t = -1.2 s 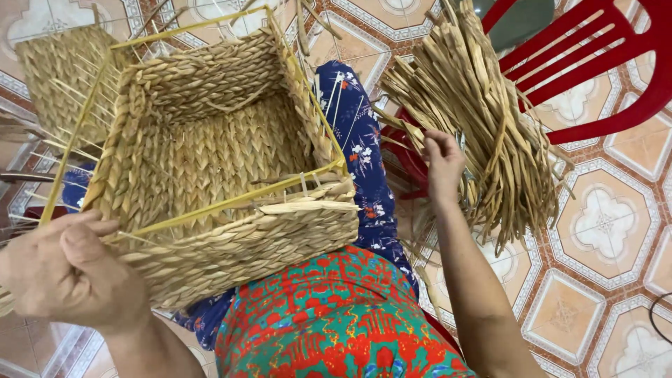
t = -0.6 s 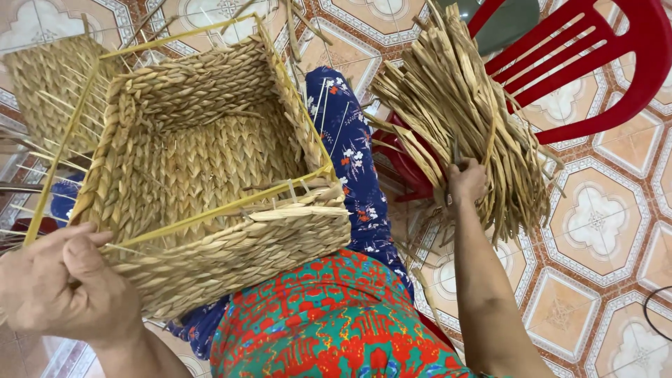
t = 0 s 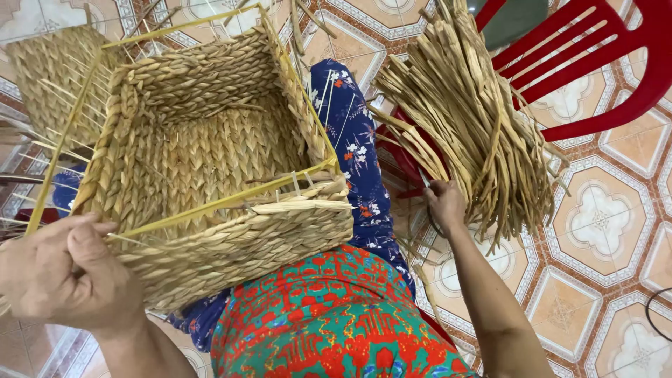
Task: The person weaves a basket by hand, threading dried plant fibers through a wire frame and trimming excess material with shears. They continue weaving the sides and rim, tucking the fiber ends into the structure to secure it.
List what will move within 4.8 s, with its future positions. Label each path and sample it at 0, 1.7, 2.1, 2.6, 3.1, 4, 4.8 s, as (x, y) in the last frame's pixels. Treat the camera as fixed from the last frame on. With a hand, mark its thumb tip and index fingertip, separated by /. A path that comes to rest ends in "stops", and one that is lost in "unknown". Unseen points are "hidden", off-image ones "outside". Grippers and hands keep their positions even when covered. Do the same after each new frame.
woven basket with yellow wire frame: (200, 168) (173, 197) (166, 209) (173, 211) (179, 203) (192, 197) (188, 202)
metal shears: (429, 194) (407, 196) stops
short dried fiber strand: hidden (476, 204) (333, 238) (265, 235) (288, 230) (316, 252) (300, 242)
left hand: (74, 234)/(103, 227) (245, 263)/(230, 251) (257, 260)/(244, 255) (209, 262)/(203, 232) (197, 266)/(179, 276) (320, 322)/(304, 306) (254, 236)/(255, 219)
right hand: (426, 189)/(432, 184) (503, 223)/(509, 210) (381, 252)/(384, 246) (282, 229)/(276, 221) (313, 221)/(314, 213) (318, 262)/(307, 238) (281, 232)/(273, 218)

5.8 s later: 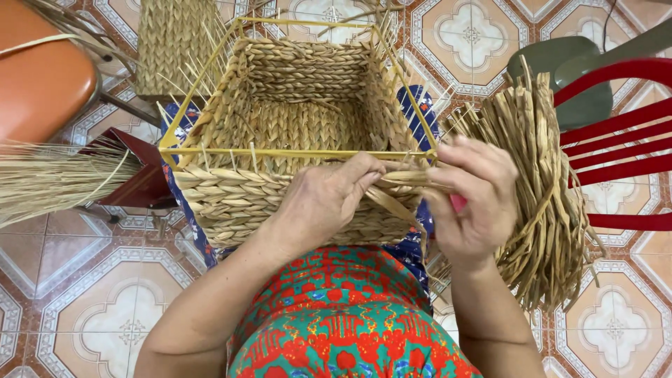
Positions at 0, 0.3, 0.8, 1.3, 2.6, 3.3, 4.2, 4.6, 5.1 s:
short dried fiber strand: (404, 181) (401, 181) (404, 186) (415, 185) (418, 181) (433, 187) (423, 188) (410, 183) (410, 187)
left hand: (376, 177)/(376, 166) (379, 175)/(381, 169) (375, 168)/(380, 159) (393, 190)/(388, 172) (396, 170)/(402, 163) (403, 197)/(403, 182) (412, 189)/(420, 177) (404, 181)/(409, 152) (414, 176)/(414, 160)
right hand: (411, 188)/(426, 173) (407, 191)/(419, 176) (417, 212)/(433, 196) (439, 194)/(438, 181) (446, 187)/(452, 178) (441, 197)/(438, 177) (423, 190)/(437, 177) (423, 183)/(430, 182) (421, 183)/(429, 181)

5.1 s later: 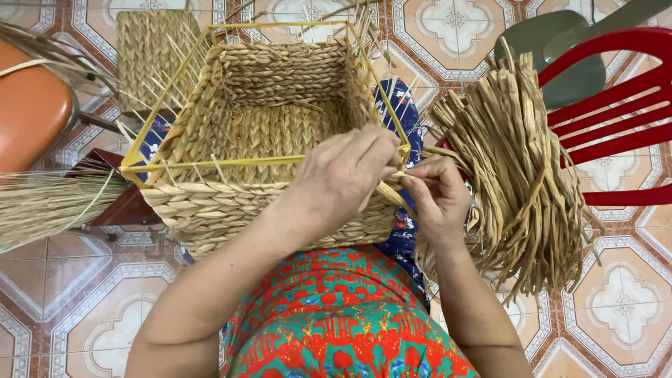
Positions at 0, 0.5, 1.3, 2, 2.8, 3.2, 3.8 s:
woven basket with yellow wire frame: (275, 145) (272, 143) (277, 118) (269, 138) stops
long dried fiber strand: hidden hidden (538, 143) (521, 143) (489, 208) (400, 174) (387, 176)
left hand: (392, 173)/(388, 157) (380, 151)/(379, 129) (292, 163)/(291, 155) (426, 257)/(432, 213) (394, 236)/(393, 216) (366, 178)/(364, 157) (356, 194)/(366, 183)
right hand: (407, 178)/(414, 175) (408, 176)/(415, 173) (540, 153)/(541, 150) (516, 200)/(529, 201) (502, 186)/(500, 176) (415, 183)/(418, 168) (394, 187)/(392, 156)

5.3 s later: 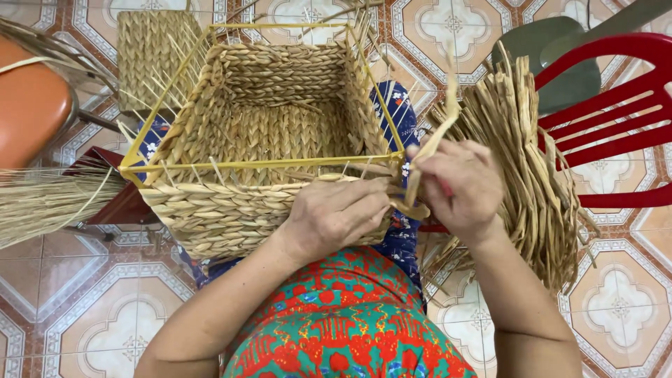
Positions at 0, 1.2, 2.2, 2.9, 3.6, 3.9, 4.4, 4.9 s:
woven basket with yellow wire frame: (271, 145) (272, 141) (277, 143) (274, 147) (244, 157) (274, 185) (333, 150) (315, 158)
long dried fiber strand: (433, 142) (428, 144) (457, 144) (424, 173) (359, 109) (309, 191) (323, 233) (314, 245)
left hand: (384, 208)/(383, 198) (380, 185)/(376, 167) (384, 217)/(401, 190) (417, 188)/(411, 172) (276, 142)/(249, 151) (190, 224)/(134, 228) (143, 155)/(139, 134) (157, 175)/(148, 153)
right hand: (423, 159)/(425, 153) (450, 139)/(448, 120) (480, 164)/(454, 161) (414, 167)/(413, 154) (399, 147)/(403, 132) (410, 91)/(392, 91) (461, 152)/(455, 151) (416, 160)/(443, 132)

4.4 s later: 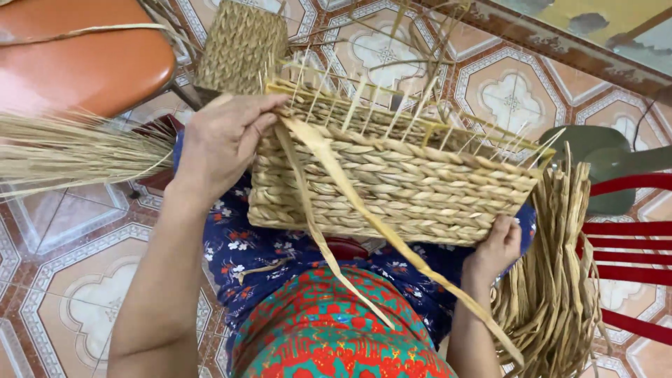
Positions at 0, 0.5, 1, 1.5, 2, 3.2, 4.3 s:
woven basket with yellow wire frame: (394, 173) (371, 174) (366, 170) (366, 165) stops
long dried fiber strand: (397, 242) (366, 250) (314, 264) (303, 252) (429, 114) (402, 181) (371, 196)
left hand: (271, 117)/(278, 99) (250, 138)/(255, 116) (253, 127)/(256, 115) (252, 127)/(257, 117) (262, 133)/(271, 125) (279, 137)/(279, 131) (262, 116)/(269, 108)
right hand: (505, 217)/(498, 214) (470, 209)/(508, 193) (292, 159)/(273, 148) (283, 121)/(275, 105) (348, 133)/(343, 97) (320, 123)/(308, 111) (352, 153)/(358, 145)

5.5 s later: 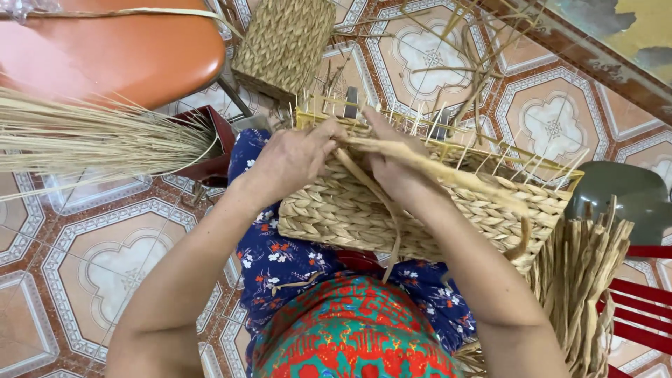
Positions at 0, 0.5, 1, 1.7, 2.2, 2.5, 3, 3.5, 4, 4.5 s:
long dried fiber strand: (462, 181) (482, 197) (472, 193) (478, 217) (434, 207) (437, 203) (430, 196) (428, 205) (393, 242) (421, 203)
left hand: (335, 144)/(333, 132) (347, 136)/(350, 134) (329, 115)/(332, 115) (350, 139)/(352, 134) (365, 145)/(374, 134) (366, 133)/(371, 135) (359, 143)/(367, 124) (380, 151)/(384, 150) (372, 139)/(376, 147) (374, 150)/(379, 151)
right hand: (371, 147)/(364, 118) (386, 168)/(390, 143) (415, 189)/(420, 168) (375, 148)/(367, 132) (422, 163)/(429, 151) (430, 176)/(445, 175) (425, 198)/(423, 187) (430, 210)/(437, 196) (411, 235)/(401, 222) (425, 216)/(428, 206)

